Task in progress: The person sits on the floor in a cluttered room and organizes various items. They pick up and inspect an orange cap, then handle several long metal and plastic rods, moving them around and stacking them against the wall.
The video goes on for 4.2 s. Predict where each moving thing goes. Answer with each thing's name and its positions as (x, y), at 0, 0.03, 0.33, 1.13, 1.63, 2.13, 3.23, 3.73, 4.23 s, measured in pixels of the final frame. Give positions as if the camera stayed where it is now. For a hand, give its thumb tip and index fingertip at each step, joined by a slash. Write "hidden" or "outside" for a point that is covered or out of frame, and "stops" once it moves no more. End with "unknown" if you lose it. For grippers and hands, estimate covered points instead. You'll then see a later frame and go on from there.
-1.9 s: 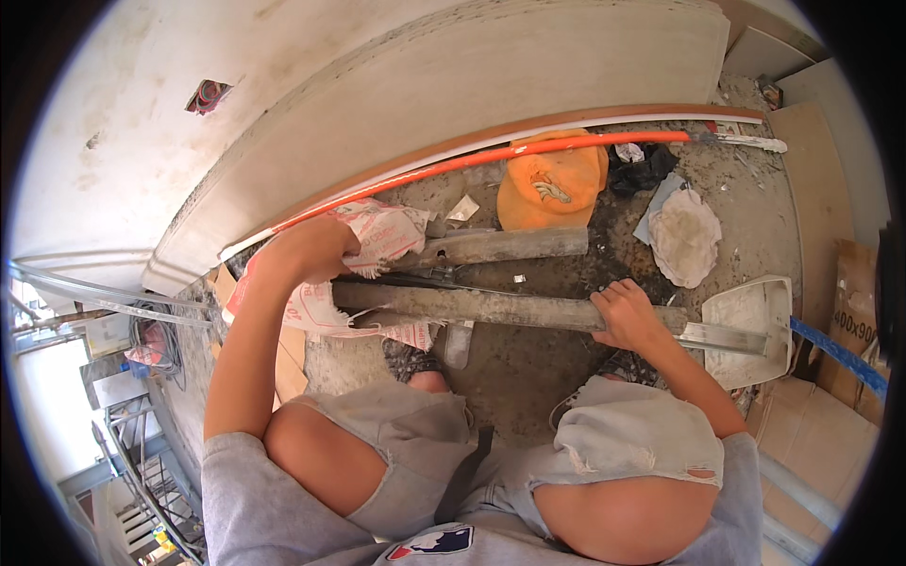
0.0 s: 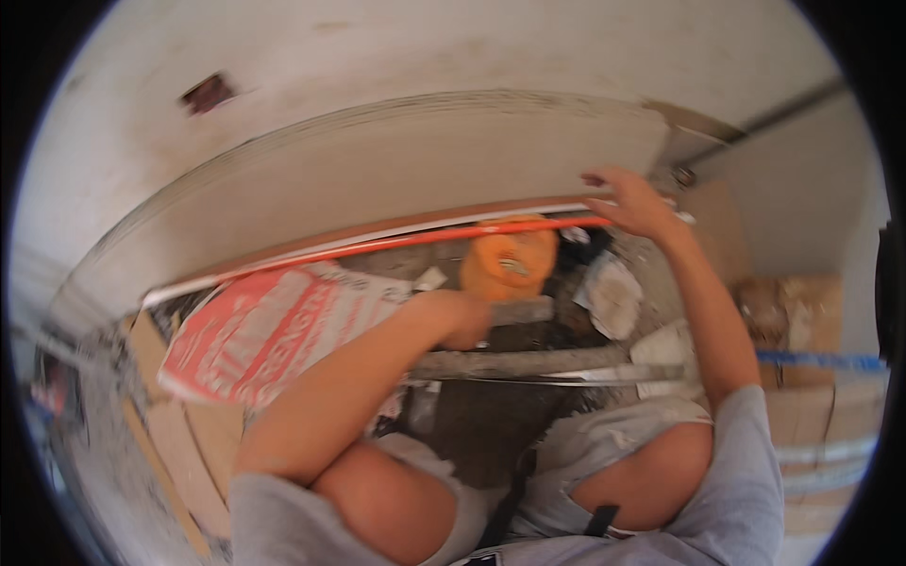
red and white cement sack: (283, 333) (286, 327) (339, 309) (339, 309) (339, 309) (339, 309) (330, 317) (333, 290) (306, 284)
black and white crumpled cloth: (580, 243) (580, 243) (580, 243) (611, 240) (544, 308) (404, 359) (508, 202) stops
left hand: (492, 336)/(502, 321) (488, 339)/(498, 324) (470, 359)/(481, 347) (498, 311)/(494, 301) (508, 293)/(497, 292) (382, 317)/(377, 313) (369, 395)/(364, 365) (343, 349)/(338, 343) (287, 344)/(292, 338)
right hand: (598, 211)/(594, 184) (605, 223)/(602, 195) (625, 283)/(621, 248) (637, 262)/(643, 254) (611, 279)/(619, 262) (566, 291)/(567, 283) (581, 303)/(583, 296) (649, 310)/(646, 306) (651, 479)/(648, 475)

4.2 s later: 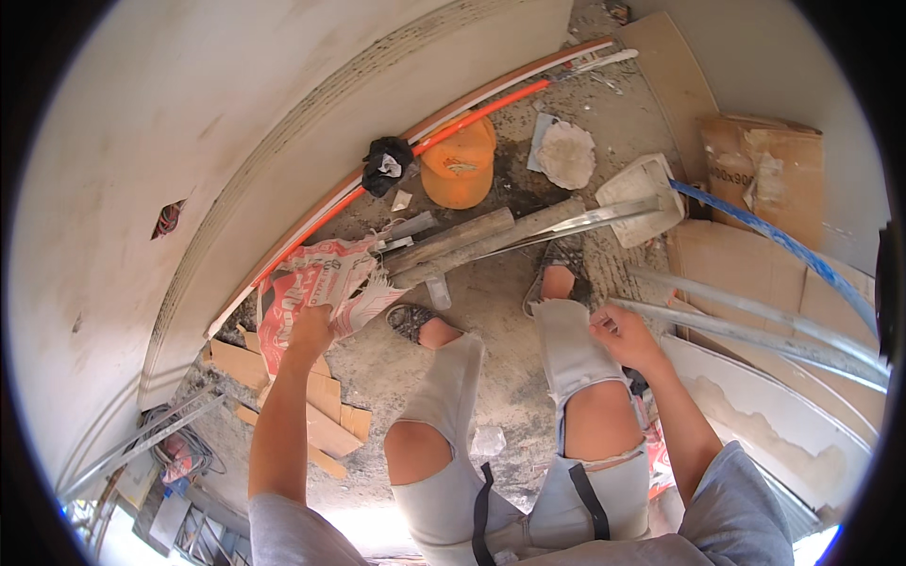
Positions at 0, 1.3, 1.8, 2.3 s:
red and white cement sack: (314, 290) (281, 349) (272, 356) (273, 346)
left hand: (326, 324)/(326, 317) (315, 392)/(317, 373) (304, 396)/(302, 381) (319, 373)/(312, 362)
right hand: (593, 331)/(595, 325) (609, 415)/(609, 413) (585, 415)/(586, 411) (620, 430)/(619, 427)

